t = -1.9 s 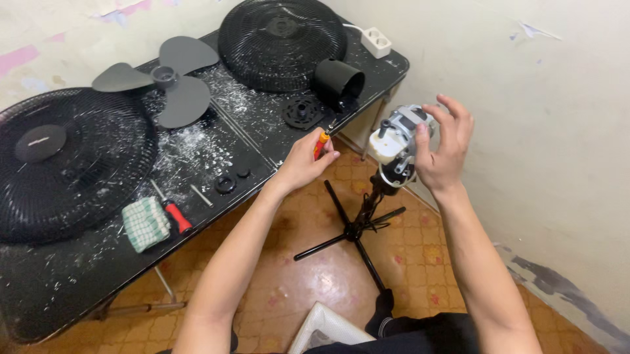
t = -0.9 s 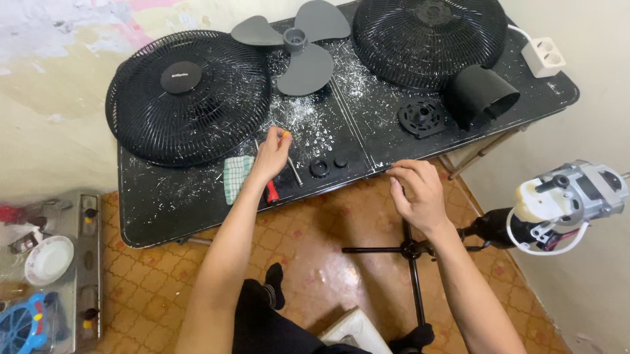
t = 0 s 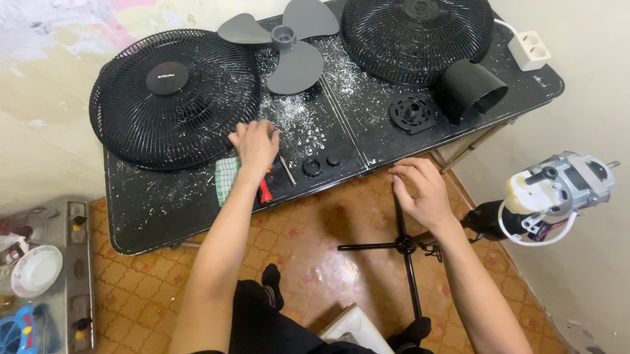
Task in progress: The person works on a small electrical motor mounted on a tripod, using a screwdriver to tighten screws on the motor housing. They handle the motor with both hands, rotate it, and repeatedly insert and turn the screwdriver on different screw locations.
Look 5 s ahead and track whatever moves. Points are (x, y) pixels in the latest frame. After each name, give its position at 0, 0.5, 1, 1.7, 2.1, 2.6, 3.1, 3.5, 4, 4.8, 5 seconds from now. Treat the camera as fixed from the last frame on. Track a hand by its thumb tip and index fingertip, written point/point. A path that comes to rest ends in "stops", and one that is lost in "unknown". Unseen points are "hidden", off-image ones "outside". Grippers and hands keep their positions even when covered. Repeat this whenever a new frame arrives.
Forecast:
small metal screw: hidden hidden (328, 113) (505, 219) (525, 235) (486, 229) (487, 228) (483, 237) (514, 236) (519, 216) (517, 209)
left hand: (277, 133)/(271, 130) (310, 131)/(311, 132) (326, 117)/(327, 111) (489, 215)/(496, 195) (486, 193)/(512, 197) (458, 170)/(535, 175) (457, 166)/(542, 173) (455, 179)/(528, 195) (500, 237)/(505, 228) (513, 219)/(513, 212) (512, 215)/(512, 209)
right hand: (396, 179)/(394, 171) (416, 183)/(415, 175) (420, 189)/(419, 180) (508, 230)/(521, 218) (528, 238)/(532, 228) (498, 242)/(504, 223) (496, 251)/(504, 243) (482, 244)/(495, 237) (518, 246)/(529, 238) (575, 222)/(586, 213) (569, 226)/(577, 219)

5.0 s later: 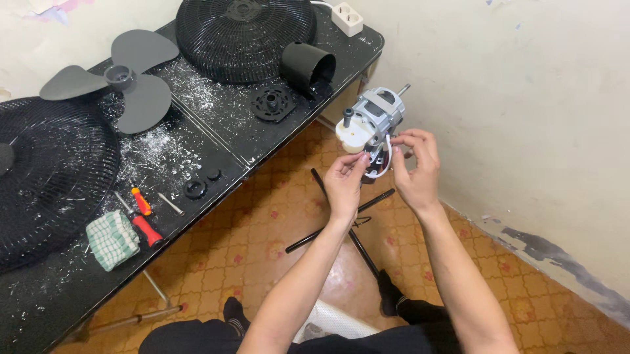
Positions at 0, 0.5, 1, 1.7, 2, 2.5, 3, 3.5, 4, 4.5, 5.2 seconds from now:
small metal screw: (366, 152) (371, 150) (366, 140) (352, 136) (350, 136) (352, 135) (353, 136) (353, 138) hidden hidden hidden
left hand: (364, 158)/(364, 154) (362, 155)/(366, 149) (359, 148)/(363, 145) (348, 141)/(349, 142) (346, 141)/(349, 141) (348, 139)/(352, 140) (349, 141)/(353, 139) (349, 144)/(353, 141) (358, 144)/(362, 141) (362, 138)/(367, 135) (360, 137)/(367, 137)
right hand: (396, 149)/(396, 141) (394, 151)/(389, 142) (389, 151)/(384, 142) (365, 128)/(373, 93) (363, 129)/(374, 95) (363, 128)/(374, 95) (366, 127)/(379, 94) (366, 130)/(378, 96) (367, 136)/(397, 93) (366, 144)/(409, 104) (371, 138)/(408, 104)

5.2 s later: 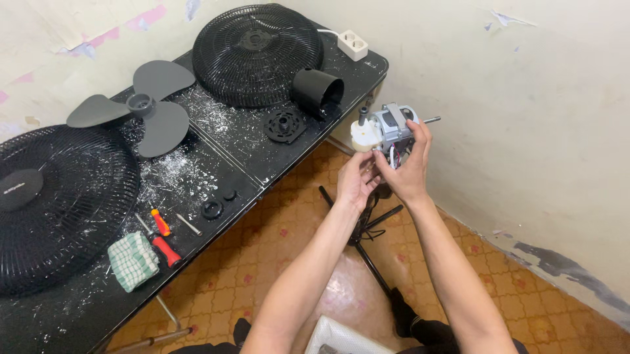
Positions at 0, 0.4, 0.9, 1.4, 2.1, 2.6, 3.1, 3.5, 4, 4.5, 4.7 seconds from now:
small red and orange screwdriver: (159, 220) (159, 220) (159, 220) (159, 220) (158, 220) (193, 171) (347, 185) (345, 185) (345, 189) (346, 182) (349, 171)
silver fan motor on stand: (386, 129) (388, 129) (387, 131) (381, 132) (382, 133) (379, 134) (381, 138) (379, 140) (376, 142) (376, 138) (379, 136)
left hand: (366, 153)/(373, 153) (357, 151)/(374, 153) (354, 154)/(374, 155) (210, 184)/(210, 184) (159, 213)/(142, 221) (204, 173)/(194, 174) (353, 186)/(351, 174) (351, 186)/(348, 174) (352, 187)/(349, 177) (353, 182)/(348, 172) (352, 174)/(350, 164)
right hand: (377, 153)/(411, 121) (378, 156)/(413, 122) (377, 156)/(413, 126) (372, 156)/(405, 128) (376, 158)/(405, 130) (374, 157)/(403, 129) (377, 161)/(405, 126) (377, 165)/(403, 129) (376, 167)/(399, 130) (375, 167)/(402, 129) (376, 161)/(407, 127)

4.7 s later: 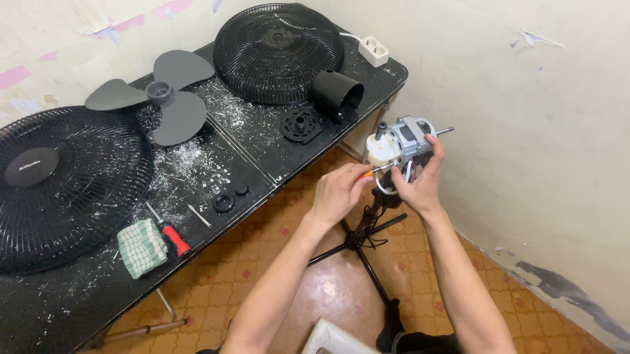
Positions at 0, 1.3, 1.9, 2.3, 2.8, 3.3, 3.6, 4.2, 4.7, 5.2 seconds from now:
small red and orange screwdriver: (369, 174) (372, 159) (376, 156) (374, 161) (375, 161) (378, 163) (380, 164) (402, 163) (406, 160) (404, 156)
silver fan motor on stand: (401, 142) (408, 134) (407, 133) (407, 134) (410, 136) (411, 137) (413, 138) (437, 139) (437, 137) (436, 133)
left hand: (371, 178)/(370, 167) (373, 165)/(364, 161) (366, 162)/(371, 153) (371, 167)/(367, 158) (377, 167)/(368, 160) (377, 165)/(374, 164) (379, 169)/(376, 165) (399, 167)/(398, 162) (409, 165)/(404, 158) (421, 154)/(391, 161)
right hand: (394, 166)/(431, 134) (397, 159)/(436, 131) (395, 160)/(435, 130) (396, 161)/(436, 131) (399, 161)/(440, 133) (399, 161)/(442, 135) (402, 162)/(445, 135) (423, 165)/(471, 140) (423, 161)/(468, 136) (419, 158)/(465, 134)

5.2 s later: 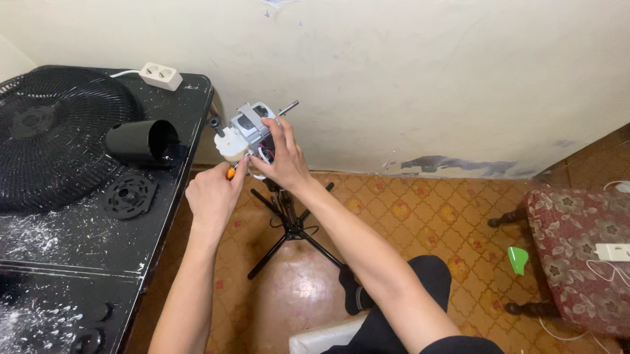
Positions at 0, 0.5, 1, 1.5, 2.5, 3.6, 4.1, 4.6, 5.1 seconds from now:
left hand: (246, 159)/(228, 181) (247, 157)/(226, 178) (247, 158)/(223, 177) (239, 173)/(228, 179) (240, 173)/(232, 181) (237, 176)/(233, 177) (234, 182)/(220, 171) (234, 177)/(228, 174) (236, 178)/(231, 176)

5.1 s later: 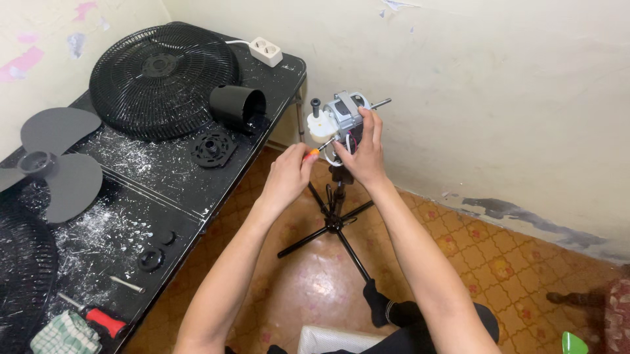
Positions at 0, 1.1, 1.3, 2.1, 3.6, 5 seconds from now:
right hand: (333, 143)/(363, 108) (335, 143)/(364, 109) (336, 144)/(366, 108) (336, 141)/(365, 107) (338, 145)/(361, 105) (340, 141)/(350, 103)

